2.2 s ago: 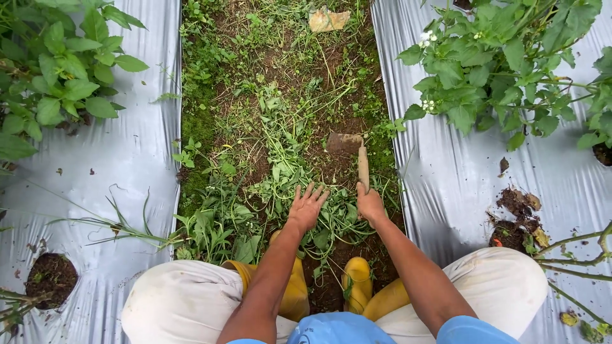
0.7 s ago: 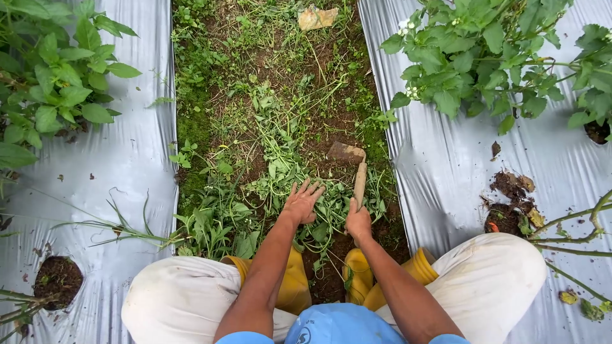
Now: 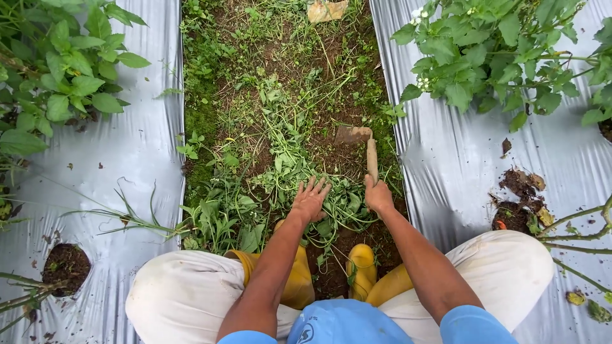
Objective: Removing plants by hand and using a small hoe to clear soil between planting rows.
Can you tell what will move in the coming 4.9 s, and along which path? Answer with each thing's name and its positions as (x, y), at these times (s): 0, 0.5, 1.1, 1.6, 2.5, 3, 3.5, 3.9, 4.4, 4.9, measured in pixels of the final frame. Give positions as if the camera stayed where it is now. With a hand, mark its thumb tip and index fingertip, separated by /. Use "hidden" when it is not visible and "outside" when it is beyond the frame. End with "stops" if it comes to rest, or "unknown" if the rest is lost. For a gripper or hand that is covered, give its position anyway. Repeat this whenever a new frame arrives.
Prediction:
small wooden-handled hoe: (370, 149) (371, 145) (359, 179) (348, 196) (364, 171) (361, 164) (374, 163) (374, 149) (367, 156) (357, 185)
right hand: (367, 175)/(371, 188) (370, 171)/(373, 184) (349, 209)/(350, 223) (336, 227)/(335, 241) (349, 197)/(350, 207) (351, 192)/(356, 201) (361, 189)/(370, 195) (363, 178)/(366, 186) (363, 182)/(369, 189) (349, 213)/(354, 222)

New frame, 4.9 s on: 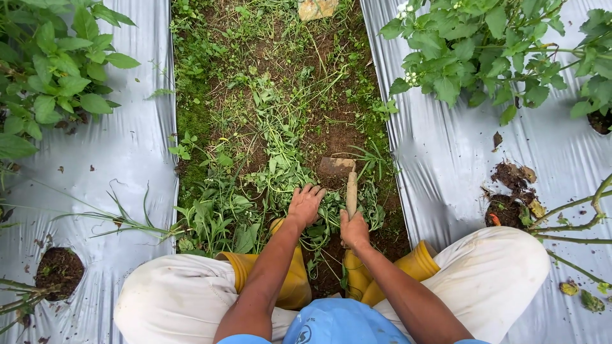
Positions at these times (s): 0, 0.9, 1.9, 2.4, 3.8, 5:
small wooden-handled hoe: (351, 182) (313, 198) (346, 175) (371, 154) (356, 157) (357, 163)
bunch of uprooted green weeds: (295, 190) (270, 189) (273, 197) stops
left hand: (316, 216)/(324, 192) (298, 201)/(292, 191) (305, 214)/(298, 197) stops
right hand: (344, 210)/(349, 219) (315, 232)/(322, 240) (339, 205)/(343, 214) (360, 181)/(366, 187) (352, 182)/(358, 191) (349, 191)/(355, 199)

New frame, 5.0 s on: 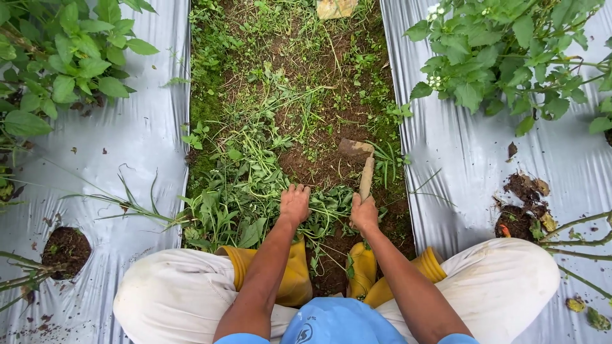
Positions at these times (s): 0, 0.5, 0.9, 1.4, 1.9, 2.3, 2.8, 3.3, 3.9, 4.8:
small wooden-handled hoe: (367, 165) (368, 166) (369, 165) (358, 169) (322, 200) (322, 193) (357, 152) (370, 148) (373, 148) (323, 203)
left hand: (312, 213)/(306, 196) (312, 213)/(307, 196) (311, 213)/(306, 197) (311, 213)/(306, 197) (305, 200)/(306, 189) (305, 211)/(306, 189) (303, 209)/(305, 192) (303, 209)/(306, 193) (305, 210)/(308, 193) (307, 214)/(313, 183)
right hand: (358, 193)/(363, 202) (359, 192)/(363, 199) (360, 192)/(366, 199) (349, 197)/(351, 205) (322, 227)/(328, 234) (323, 218)/(327, 225) (351, 179)/(357, 185) (357, 171)/(368, 177) (359, 171)/(365, 178) (319, 234)/(327, 244)

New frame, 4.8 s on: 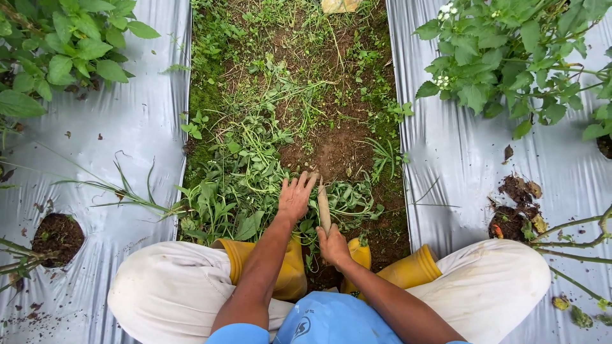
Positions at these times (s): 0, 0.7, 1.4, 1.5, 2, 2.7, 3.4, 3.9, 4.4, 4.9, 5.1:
small wooden-handled hoe: (322, 197) (380, 156) (367, 165) (347, 180) (357, 149) (349, 134) (332, 149) (319, 190) (327, 190) (286, 188) (310, 169)
bunch of uprooted green weeds: (281, 192) (282, 191) (282, 193) (280, 194) (270, 189) (269, 189) (272, 189) (273, 192) (274, 191) (253, 187) (257, 188)
left hand: (305, 207)/(313, 176) (306, 207)/(309, 187) (308, 208)/(309, 185) (307, 209)/(309, 185) (294, 195)/(292, 191) (296, 197)/(294, 188) (297, 196)/(296, 189) (299, 201)/(297, 177) (300, 201)/(293, 190) (274, 191)/(270, 196) (278, 194)/(273, 198)
right hand: (317, 227)/(324, 237) (365, 182)/(372, 189) (359, 189)/(361, 198) (343, 210)/(347, 219) (343, 173)/(352, 179) (332, 160)/(341, 170) (329, 177)/(333, 184) (315, 223)/(323, 231) (320, 223)/(328, 233) (290, 215)/(295, 224) (307, 196)/(309, 205)

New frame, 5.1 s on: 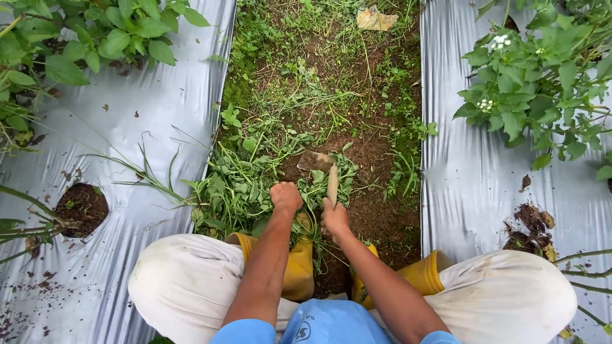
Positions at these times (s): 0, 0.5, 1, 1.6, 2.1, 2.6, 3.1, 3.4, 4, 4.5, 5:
small wooden-handled hoe: (332, 174) (342, 144) (352, 130) (344, 127) (327, 139) (320, 158) (342, 152) (339, 158) (320, 166) (297, 147) (315, 102)
left hand: (294, 195)/(288, 198) (294, 197)/(289, 197) (295, 199)/(291, 192) (301, 206)/(296, 190) (279, 216)/(279, 182) (286, 210)/(266, 201) (292, 209)/(271, 202) (294, 209)/(273, 200) stops
right hand: (326, 199)/(326, 209) (336, 171)/(342, 180) (348, 155)/(353, 164) (330, 153)/(334, 163) (321, 165)/(324, 175) (314, 188)/(321, 198) (330, 182)/(334, 191) (328, 190)/(337, 198) (320, 198)/(327, 206) (295, 180)/(307, 184) (304, 133)/(309, 141)

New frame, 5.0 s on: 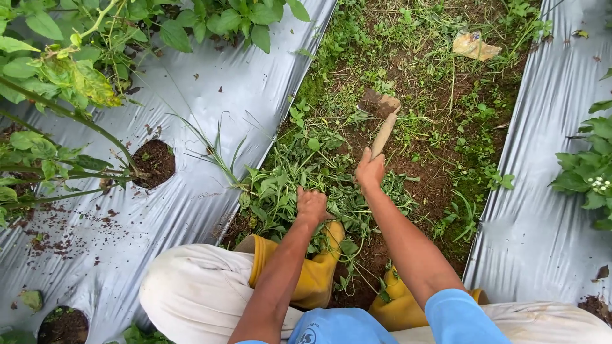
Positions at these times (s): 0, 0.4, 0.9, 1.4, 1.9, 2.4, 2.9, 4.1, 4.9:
small wooden-handled hoe: (387, 122) (343, 167) (360, 132) (365, 121) (344, 175) (341, 131) (345, 187) (355, 161) (373, 156)
left hand: (332, 218)/(320, 203) (332, 217)/(320, 200) (331, 218)/(320, 201) (333, 217)/(321, 201) (331, 216)/(321, 202) (332, 217)/(321, 204) (334, 217)/(329, 178) (333, 219)/(322, 190) (335, 220)/(321, 192)
right hand: (366, 151)/(368, 158) (348, 199)/(354, 206) (355, 161)/(359, 170) (356, 150)/(365, 159) (347, 211)/(355, 215) (335, 154)/(337, 167) (350, 221)/(357, 223) (353, 193)/(362, 201) (365, 183)/(369, 192)

